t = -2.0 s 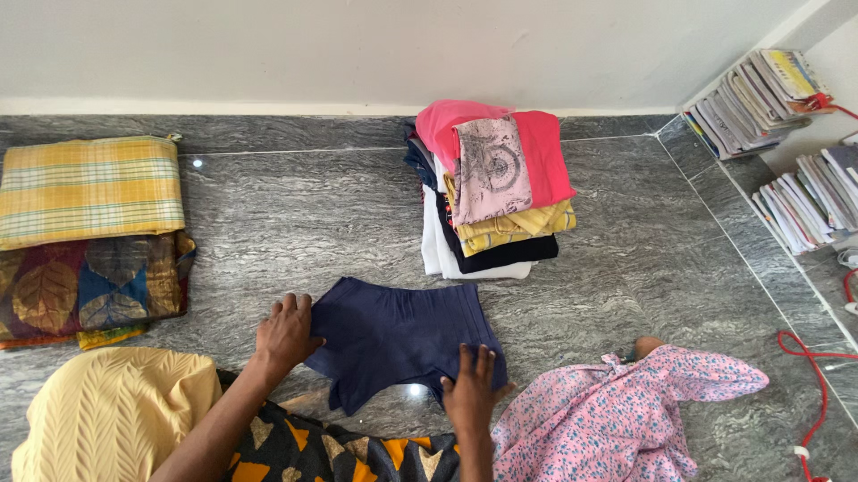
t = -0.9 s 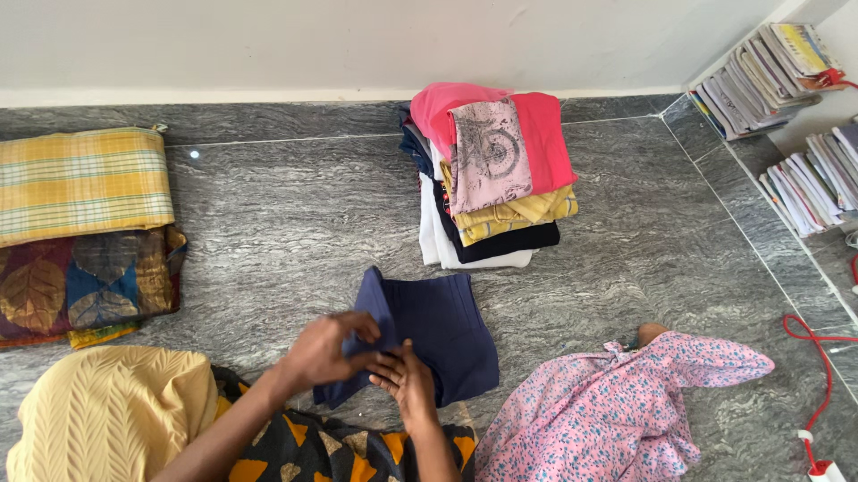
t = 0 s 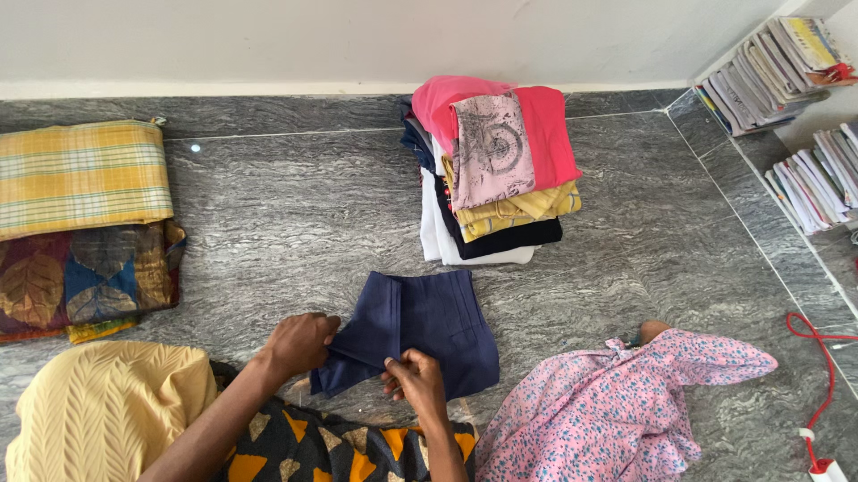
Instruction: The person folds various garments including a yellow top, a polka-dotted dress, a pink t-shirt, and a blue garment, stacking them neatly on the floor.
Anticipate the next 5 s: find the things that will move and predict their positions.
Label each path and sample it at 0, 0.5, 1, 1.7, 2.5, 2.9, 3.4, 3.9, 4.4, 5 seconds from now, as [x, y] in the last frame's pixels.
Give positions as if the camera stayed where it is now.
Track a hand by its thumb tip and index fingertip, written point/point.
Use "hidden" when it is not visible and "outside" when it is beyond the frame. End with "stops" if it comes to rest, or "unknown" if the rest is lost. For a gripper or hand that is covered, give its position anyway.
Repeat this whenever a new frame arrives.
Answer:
navy blue garment: [416, 332] [415, 333] [415, 333] [368, 316] [395, 327] [398, 332] [399, 343] [401, 340] [400, 337] [353, 331]
left hand: [311, 344]/[326, 341] [351, 341]/[332, 319] [347, 336]/[347, 315] [301, 288]/[285, 261] [359, 327]/[346, 302] [359, 330]/[345, 305] [372, 345]/[365, 311] [376, 359]/[374, 323] [380, 353]/[365, 338] [346, 306]/[357, 316]
right hand: [390, 363]/[390, 371] [398, 372]/[408, 386] [385, 365]/[389, 371] [381, 366]/[382, 357] [393, 342]/[408, 336] [423, 344]/[424, 336] [419, 368]/[426, 366] [415, 344]/[420, 313] [411, 363]/[427, 330] [336, 382]/[368, 332]

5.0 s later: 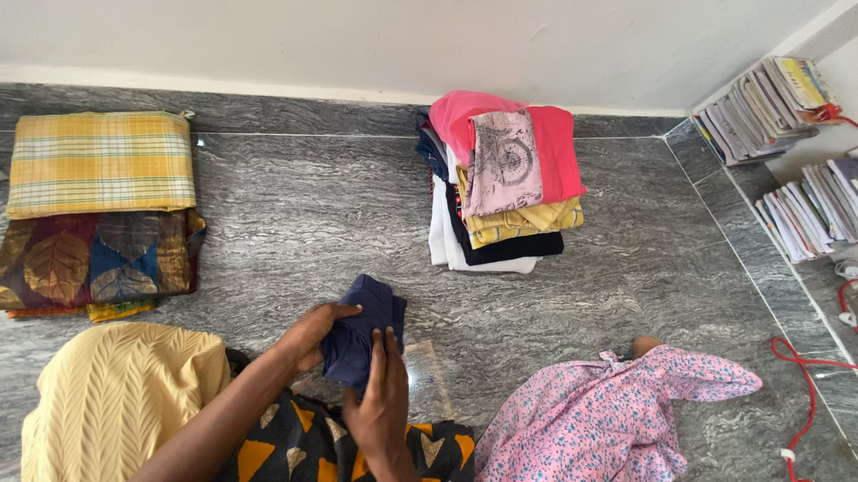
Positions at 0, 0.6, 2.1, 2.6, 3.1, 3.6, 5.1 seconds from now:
navy blue garment: [363, 331] [584, 272] [518, 121] stops
yellow plaid towel: [103, 163] [103, 163] [103, 163] [96, 163] [341, 267] [369, 285] [330, 292]
left hand: [358, 306]/[366, 317] [206, 228]/[198, 230] [108, 195]/[109, 201] [111, 180]/[99, 178] [318, 325]/[317, 310] [344, 321]/[346, 314] [348, 326]/[350, 316]
right hand: [346, 378]/[380, 332] [584, 276]/[595, 272] [392, 333]/[415, 305] [392, 329]/[418, 303] [390, 331]/[422, 308] [398, 349]/[421, 321] [422, 362]/[440, 345]

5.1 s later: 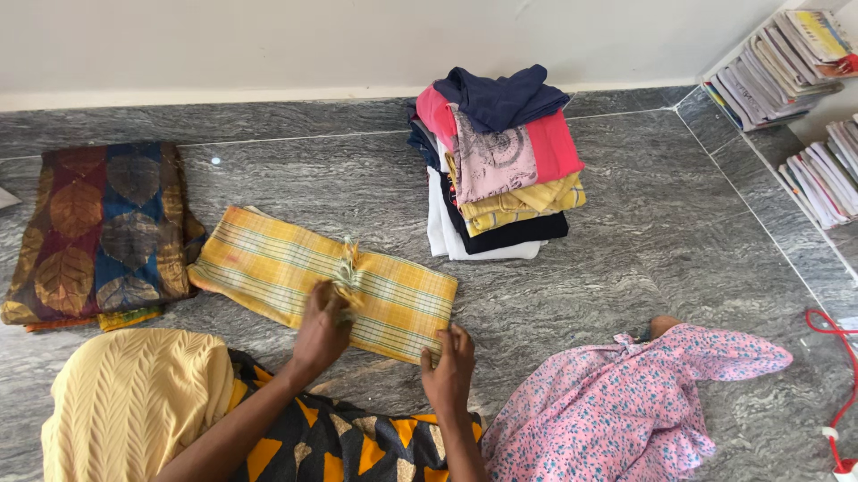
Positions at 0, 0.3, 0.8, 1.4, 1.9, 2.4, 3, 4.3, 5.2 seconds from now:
yellow plaid towel: [326, 284] [328, 288] [334, 286] [343, 293] [384, 296] [380, 321] [377, 331] [379, 334] [408, 260]
left hand: [348, 317]/[348, 307] [364, 326]/[365, 321] [375, 320]/[387, 318] [370, 320]/[376, 316] [339, 308]/[325, 273] [330, 315]/[309, 308] [304, 290]/[303, 260] [302, 290]/[291, 267] [262, 240]/[257, 237]
right hand: [423, 349]/[440, 330] [378, 370]/[403, 324] [386, 360]/[396, 331] [457, 329]/[458, 334] [482, 337]/[517, 318] [453, 356]/[472, 360] [483, 338]/[501, 314] [508, 353]/[519, 355] [580, 347]/[598, 340]

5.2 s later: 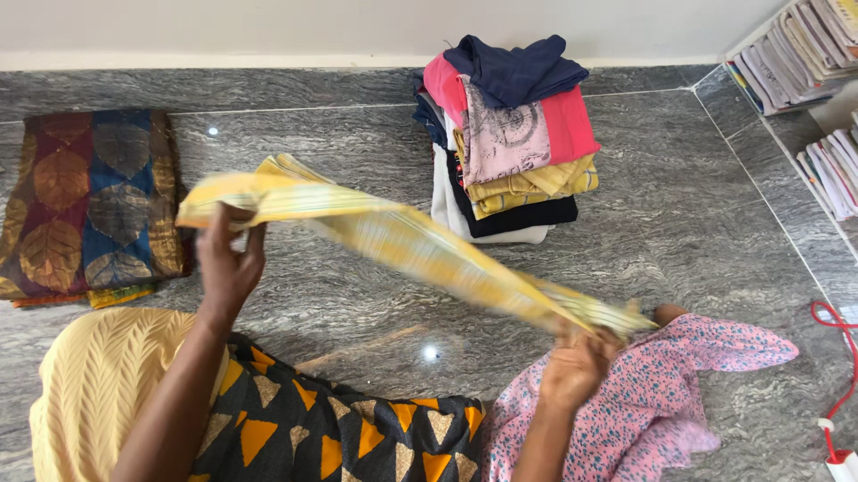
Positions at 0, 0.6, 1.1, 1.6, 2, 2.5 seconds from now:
yellow plaid towel: [409, 244] [399, 258] [385, 269] stops
left hand: [257, 219]/[252, 216] [202, 226]/[203, 220] [190, 237]/[191, 225] [210, 215]/[193, 203] [210, 239]/[192, 215] [185, 234]/[154, 213]
right hand: [583, 338]/[601, 332] [567, 340]/[570, 346] [545, 358]/[546, 355] [561, 340]/[569, 338] [555, 353]/[570, 350] [571, 356]/[588, 361]

